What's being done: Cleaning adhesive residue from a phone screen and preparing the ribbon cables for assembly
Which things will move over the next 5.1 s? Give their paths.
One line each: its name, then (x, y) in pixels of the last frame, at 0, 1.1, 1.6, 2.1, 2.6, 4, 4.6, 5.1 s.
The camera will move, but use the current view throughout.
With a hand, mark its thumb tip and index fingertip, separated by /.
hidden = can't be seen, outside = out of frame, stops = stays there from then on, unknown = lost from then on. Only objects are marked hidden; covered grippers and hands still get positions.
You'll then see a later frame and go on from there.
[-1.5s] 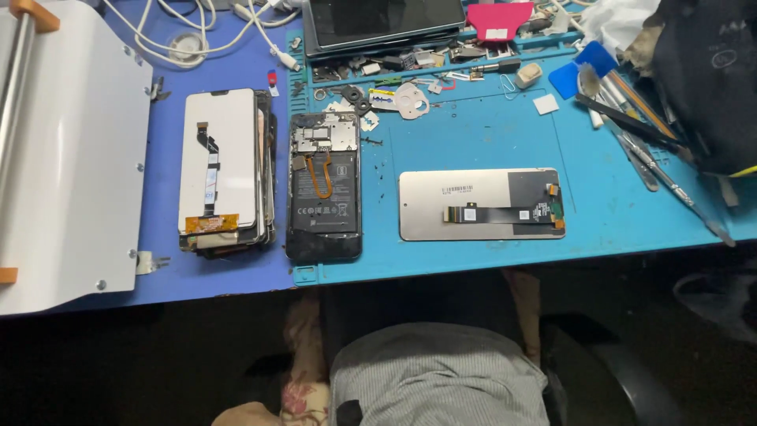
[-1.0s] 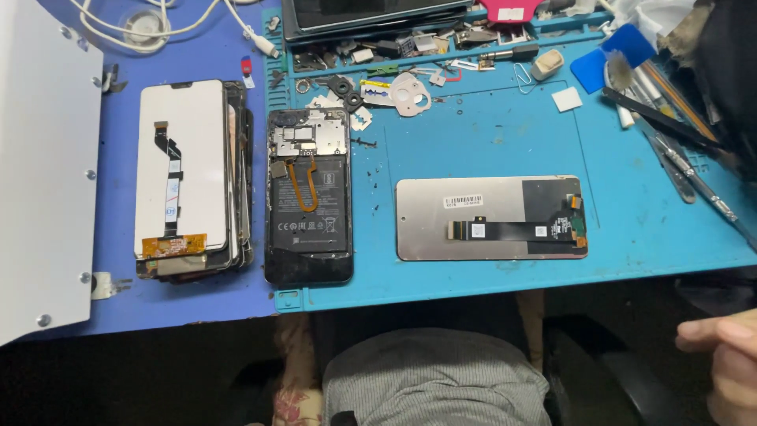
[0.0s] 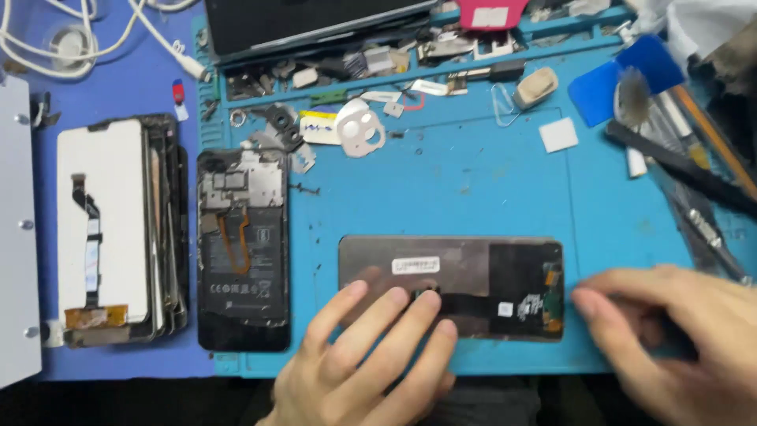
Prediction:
silver metal scraper knife: (703, 233) (703, 233) (703, 233) (703, 233) (703, 233) outside (733, 334) (696, 317)
black cap with yellow trim: (746, 89) (746, 89) outside outside outside stops
left hand: (452, 387)/(454, 331) outside/(441, 363) outside/(454, 364) outside/(446, 383) outside/(441, 384) outside/(501, 370) (549, 395)/(539, 329) (511, 360)/(532, 323)
right hand: (580, 288)/(584, 284) (693, 220)/(723, 160) outside outside (651, 92)/(656, 11) outside (646, 298)/(682, 281) (620, 287)/(661, 289)

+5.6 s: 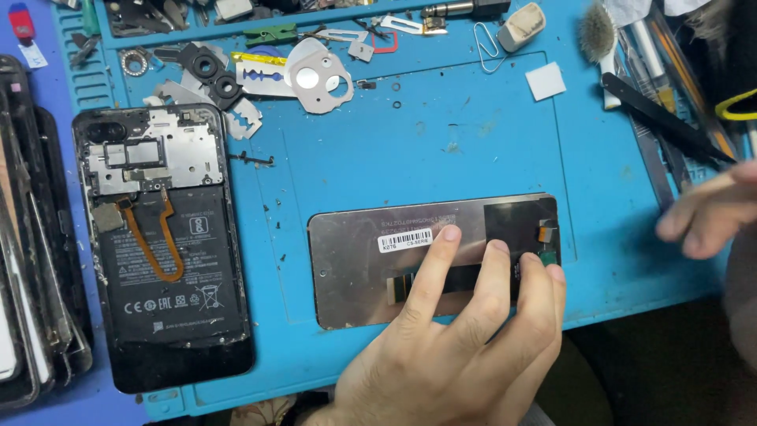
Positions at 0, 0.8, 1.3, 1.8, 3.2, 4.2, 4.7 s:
phone screen with silver back and ribbon cable: (434, 260) (434, 260) (434, 260) (427, 256) (428, 293) (418, 291) (422, 287)
silver metal scraper knife: hidden hidden (705, 174) (737, 161) (683, 173) (650, 198) (648, 208)
left hand: (551, 315)/(555, 275) (555, 318)/(563, 270) (558, 291)/(567, 243) (556, 282)/(560, 254) (547, 293)/(540, 298) (541, 297)/(532, 260) (532, 300)/(534, 268)
right hand: (742, 220)/(661, 198) (726, 179)/(647, 150) (631, 166)/(686, 157) (701, 197)/(704, 113) (625, 171)/(695, 159) (587, 192)/(594, 208) (589, 195)/(616, 209)

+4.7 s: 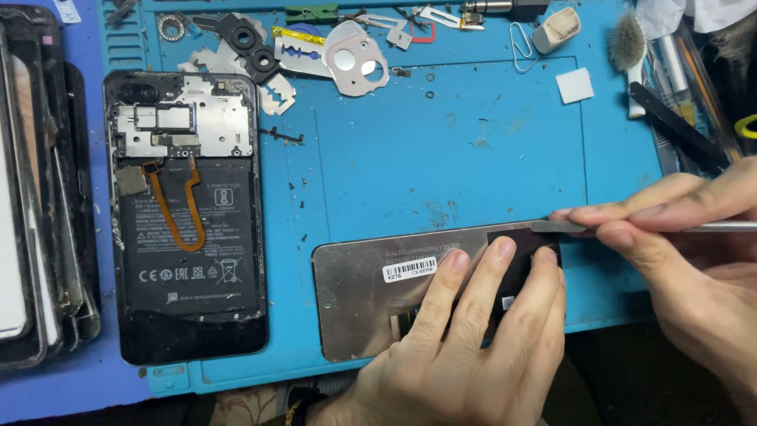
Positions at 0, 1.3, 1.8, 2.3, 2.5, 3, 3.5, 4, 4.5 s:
phone screen with silver back and ribbon cable: (438, 290) (439, 291) (430, 295) (433, 298) (435, 300) (434, 304) (441, 304) (430, 307) (417, 306)
silver metal scraper knife: (674, 226) (657, 230) (654, 226) (648, 240) (653, 239) (653, 238) (646, 237) (618, 238) (593, 239)
left hand: (553, 310)/(553, 278) (557, 317)/(552, 281) (550, 321)/(543, 291) (555, 325)/(545, 289) (550, 327)/(542, 294) (550, 327)/(547, 293) (547, 338)/(543, 297) (545, 343)/(541, 303) (531, 344)/(534, 307)
right hand: (606, 211)/(633, 227) (577, 212)/(606, 221) (572, 207)/(593, 232) (567, 218)/(601, 232) (564, 219)/(595, 231) (563, 223)/(620, 230) (556, 224)/(611, 231) (536, 233)/(582, 237) (519, 230)/(569, 234)

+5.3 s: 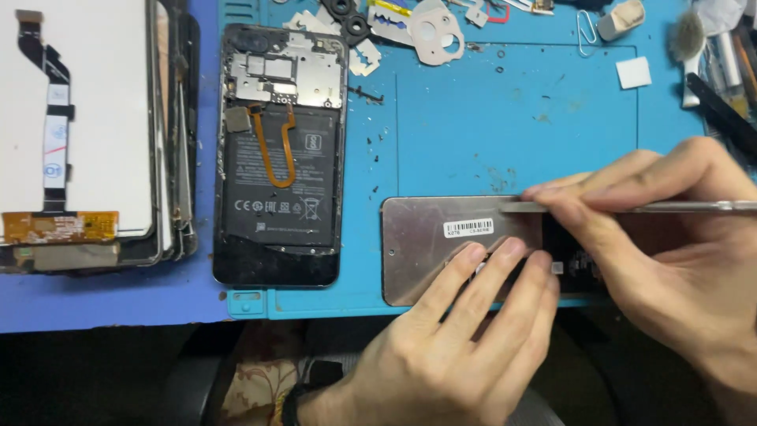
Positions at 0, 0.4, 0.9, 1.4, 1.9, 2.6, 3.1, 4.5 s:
phone screen with silver back and ribbon cable: (494, 250) (492, 251) (477, 253) (474, 251) (478, 251) (471, 252) (471, 255) (495, 253)
silver metal scraper knife: (645, 207) (587, 216) (528, 206) (511, 206) (529, 197) (496, 225) (507, 220) (696, 195)
left hand: (541, 319)/(556, 284) (518, 330)/(537, 288) (506, 325)/(513, 309) (496, 329)/(512, 312) (501, 330)/(516, 310) (479, 331)/(497, 317) (477, 329)/(492, 320) (536, 324)/(548, 292)
right hand: (556, 196)/(604, 207) (498, 217)/(539, 217) (465, 215)/(507, 211) (458, 197)/(498, 199) (467, 176)/(504, 195) (440, 209)/(476, 212) (447, 193)/(446, 221) (717, 208)/(659, 192)

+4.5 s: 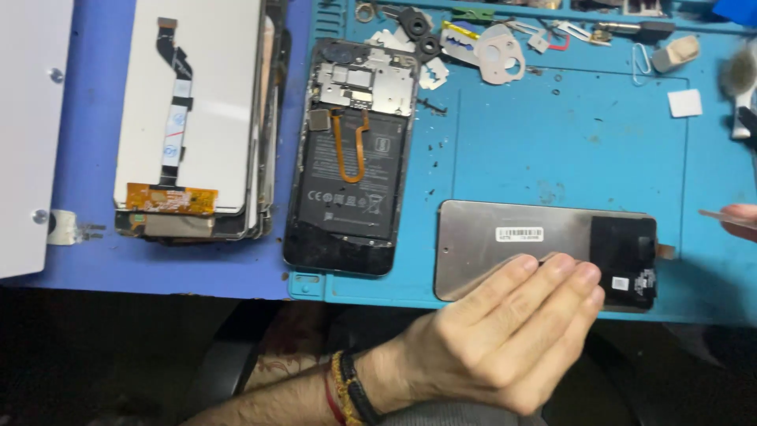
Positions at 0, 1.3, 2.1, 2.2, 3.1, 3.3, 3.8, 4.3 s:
phone screen with silver back and ribbon cable: (546, 256) (625, 245) (604, 242) (601, 242) (604, 239) (606, 240) (600, 241) (595, 239)
silver metal scraper knife: (743, 221) outside outside outside (743, 330) (739, 328) (740, 327) (730, 326)
left hand: (589, 321)/(598, 294) (567, 337)/(546, 313) (599, 289)/(606, 276) (599, 289)/(602, 282) (587, 304)/(599, 280) stops
right hand: outside/(703, 216) outside (733, 323)/(754, 307) (729, 319)/outside (701, 313)/(746, 317) (694, 309)/(737, 312) (710, 312)/(739, 313) (697, 311)/(734, 309)

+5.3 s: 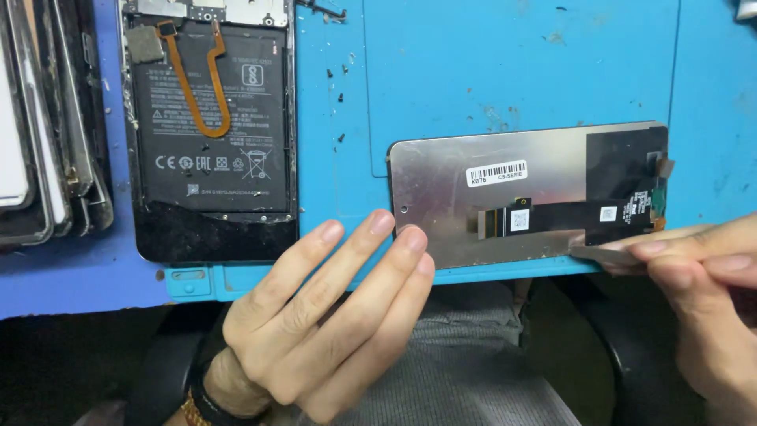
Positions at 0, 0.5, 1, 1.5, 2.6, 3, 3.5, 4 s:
phone screen with silver back and ribbon cable: (529, 195) (518, 203) (508, 203) (519, 206) (515, 216) (517, 215) (511, 219) (503, 218)
silver metal scraper knife: (692, 267) (679, 271) (667, 271) (675, 274) (629, 289) (604, 293) (597, 290) (581, 292)
left hand: (421, 282)/(434, 267) (406, 293)/(429, 271) (398, 297)/(423, 277) (399, 326)/(423, 297) (406, 324)/(425, 298) (410, 312)/(422, 305) (410, 310)/(414, 307) (367, 340)/(388, 331)
right hand: (669, 255)/(690, 251) (648, 253)/(676, 256) (635, 255)/(669, 259) (666, 269)/(696, 261) (585, 269)/(617, 267) (557, 274)/(605, 279) (547, 263)/(554, 273) (526, 260)/(535, 282)

